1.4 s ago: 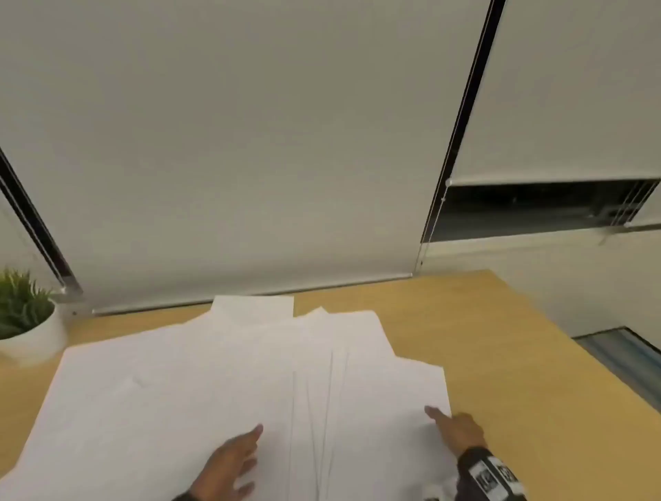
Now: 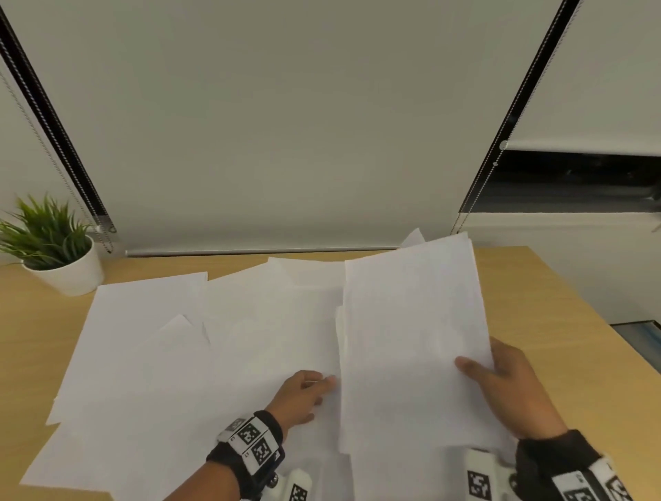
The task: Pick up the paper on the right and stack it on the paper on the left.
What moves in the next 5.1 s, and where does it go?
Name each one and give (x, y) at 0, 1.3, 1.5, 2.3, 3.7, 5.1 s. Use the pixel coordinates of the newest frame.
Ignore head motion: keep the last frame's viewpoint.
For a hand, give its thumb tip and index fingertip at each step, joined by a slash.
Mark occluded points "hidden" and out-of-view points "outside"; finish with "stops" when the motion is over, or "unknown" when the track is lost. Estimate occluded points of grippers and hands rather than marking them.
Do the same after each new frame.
stack of white paper sheets: (411, 356) (297, 414) (269, 399) (269, 395) (246, 406) (249, 389)
left hand: (333, 375)/(325, 377) (265, 409)/(247, 382) (210, 391)/(201, 375) (203, 389)/(193, 378) (207, 376)/(193, 372) (208, 392)/(189, 375)
right hand: (461, 360)/(451, 338) (335, 405)/(354, 405) (423, 339)/(447, 337) (393, 372)/(416, 352) (288, 393)/(306, 374) (318, 326)/(337, 334)

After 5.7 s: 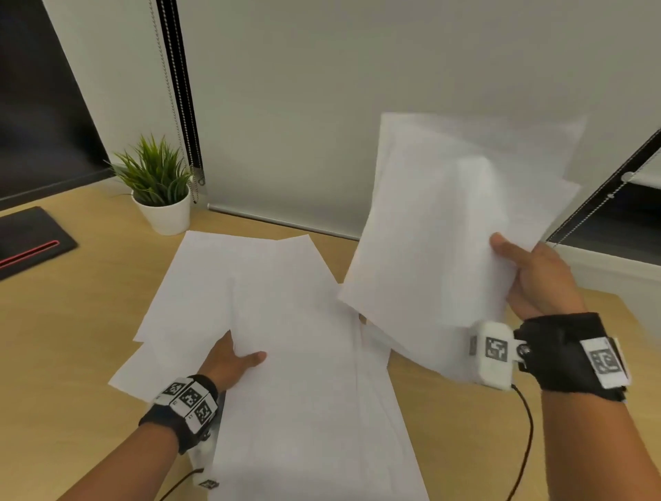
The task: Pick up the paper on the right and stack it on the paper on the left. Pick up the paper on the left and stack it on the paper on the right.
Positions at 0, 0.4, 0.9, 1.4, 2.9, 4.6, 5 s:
stack of white paper sheets: (299, 377) (310, 368) (297, 369) (342, 338) (402, 373) (404, 384) (369, 316)
left hand: (268, 353)/(250, 332) (268, 340)/(255, 329) (288, 356)/(268, 331) (302, 312)/(295, 292) (265, 287)/(210, 293) (186, 183)/(205, 170) (303, 242)/(305, 236)
right hand: (493, 237)/(486, 222) (388, 343)/(384, 336) (330, 361)/(357, 342) (379, 340)/(377, 318) (464, 372)/(473, 362) (445, 372)/(452, 361) (441, 380)/(445, 366)

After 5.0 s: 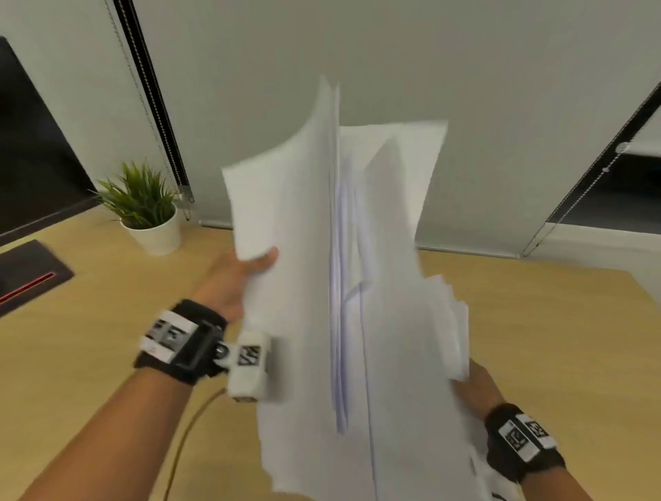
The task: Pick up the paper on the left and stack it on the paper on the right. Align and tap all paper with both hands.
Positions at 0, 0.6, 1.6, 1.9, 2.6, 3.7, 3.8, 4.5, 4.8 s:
stack of white paper sheets: (356, 320) (376, 395) (374, 408) (378, 407) (360, 392) (344, 397) (344, 397) (345, 391) (353, 384)
left hand: (278, 253)/(282, 247) (300, 339)/(278, 326) (316, 347)/(299, 342) (342, 366)/(307, 339) (296, 306)/(258, 290) (250, 179)/(229, 146) (244, 191)/(239, 159) (308, 370)/(277, 366) (309, 358)/(285, 343)
right hand: (439, 378)/(443, 363) (505, 397)/(454, 398) (461, 381)/(434, 383) (407, 402)/(416, 392) (403, 409)/(417, 388) (396, 378)/(399, 364) (395, 391)/(400, 370) (413, 367)/(398, 362) (386, 404)/(391, 369)

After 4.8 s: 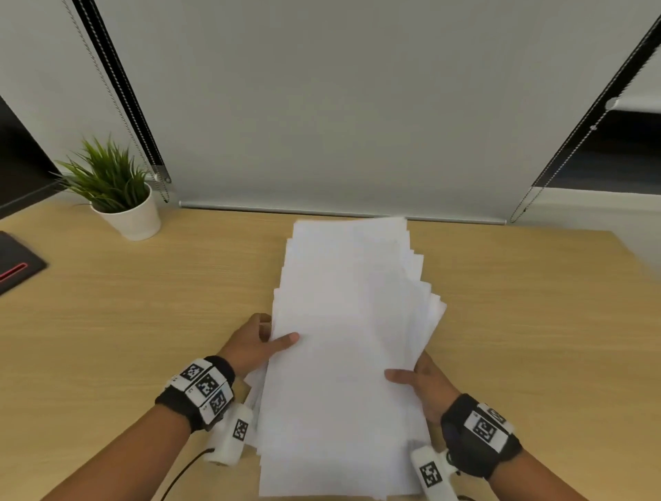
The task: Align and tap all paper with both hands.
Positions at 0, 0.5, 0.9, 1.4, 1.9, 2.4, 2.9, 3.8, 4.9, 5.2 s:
stack of white paper sheets: (346, 356) (335, 202) (320, 258) (299, 286) (302, 294) (307, 296) (299, 312) (297, 309) (298, 285) (302, 293)
left hand: (300, 334)/(276, 321) (272, 258)/(278, 233) (268, 317)/(268, 282) (144, 313)/(235, 294) (206, 312)/(240, 314) (204, 320)/(237, 305) (199, 328)/(226, 290) (244, 335)/(246, 301) (138, 264)/(219, 231) (168, 293)/(229, 265)
right hand: (379, 374)/(383, 340) (392, 292)/(386, 266) (361, 317)/(367, 292) (364, 332)/(378, 290) (353, 349)/(362, 305) (342, 360)/(356, 331) (339, 378)/(361, 326) (343, 357)/(347, 327) (359, 309)/(371, 262) (349, 322)/(366, 279)

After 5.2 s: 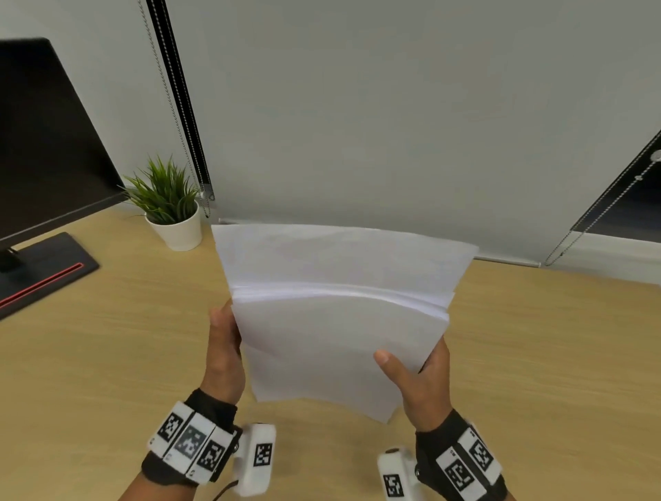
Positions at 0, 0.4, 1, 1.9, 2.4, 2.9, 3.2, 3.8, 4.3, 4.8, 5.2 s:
stack of white paper sheets: (338, 318) (342, 312) (331, 341) (333, 338) (335, 344) (332, 341) (332, 340) (332, 341) (331, 343) (335, 311) (338, 312)
left hand: (222, 306)/(274, 285) (303, 281)/(257, 192) (237, 291)/(235, 244) (265, 263)/(267, 262) (252, 263)/(256, 297) (237, 260)/(279, 276) (243, 271)/(272, 284) (285, 286)/(270, 289) (267, 332)/(274, 292) (303, 335)/(291, 312) (301, 347)/(295, 333)
right hand: (380, 351)/(398, 310) (382, 336)/(395, 296) (414, 311)/(424, 272) (420, 290)/(409, 298) (419, 281)/(410, 301) (417, 279)/(408, 299) (422, 274)/(411, 298) (384, 281)/(404, 281) (391, 339)/(406, 289) (367, 347)/(379, 320) (364, 354)/(371, 331)

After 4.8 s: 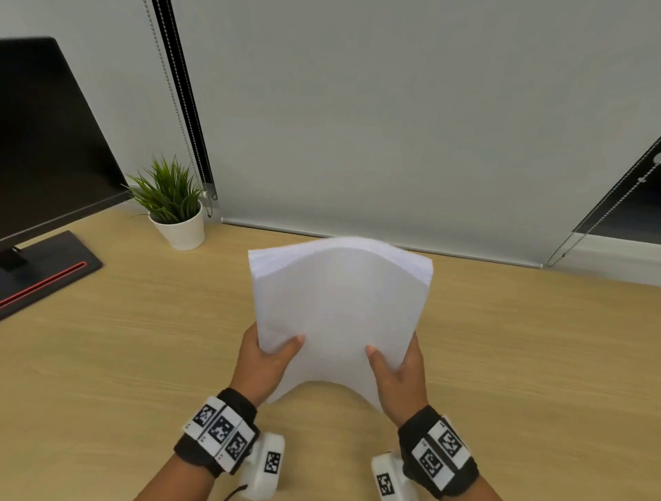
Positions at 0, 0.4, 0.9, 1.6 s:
stack of white paper sheets: (339, 312) (341, 312) (327, 299) (104, 324)
left hand: (307, 335)/(295, 312) (305, 347)/(299, 333) (278, 357)/(274, 342) (31, 377)/(29, 368)
right hand: (371, 348)/(383, 321) (368, 355)/(374, 331) (362, 365)/(371, 333) (113, 378)/(138, 372)

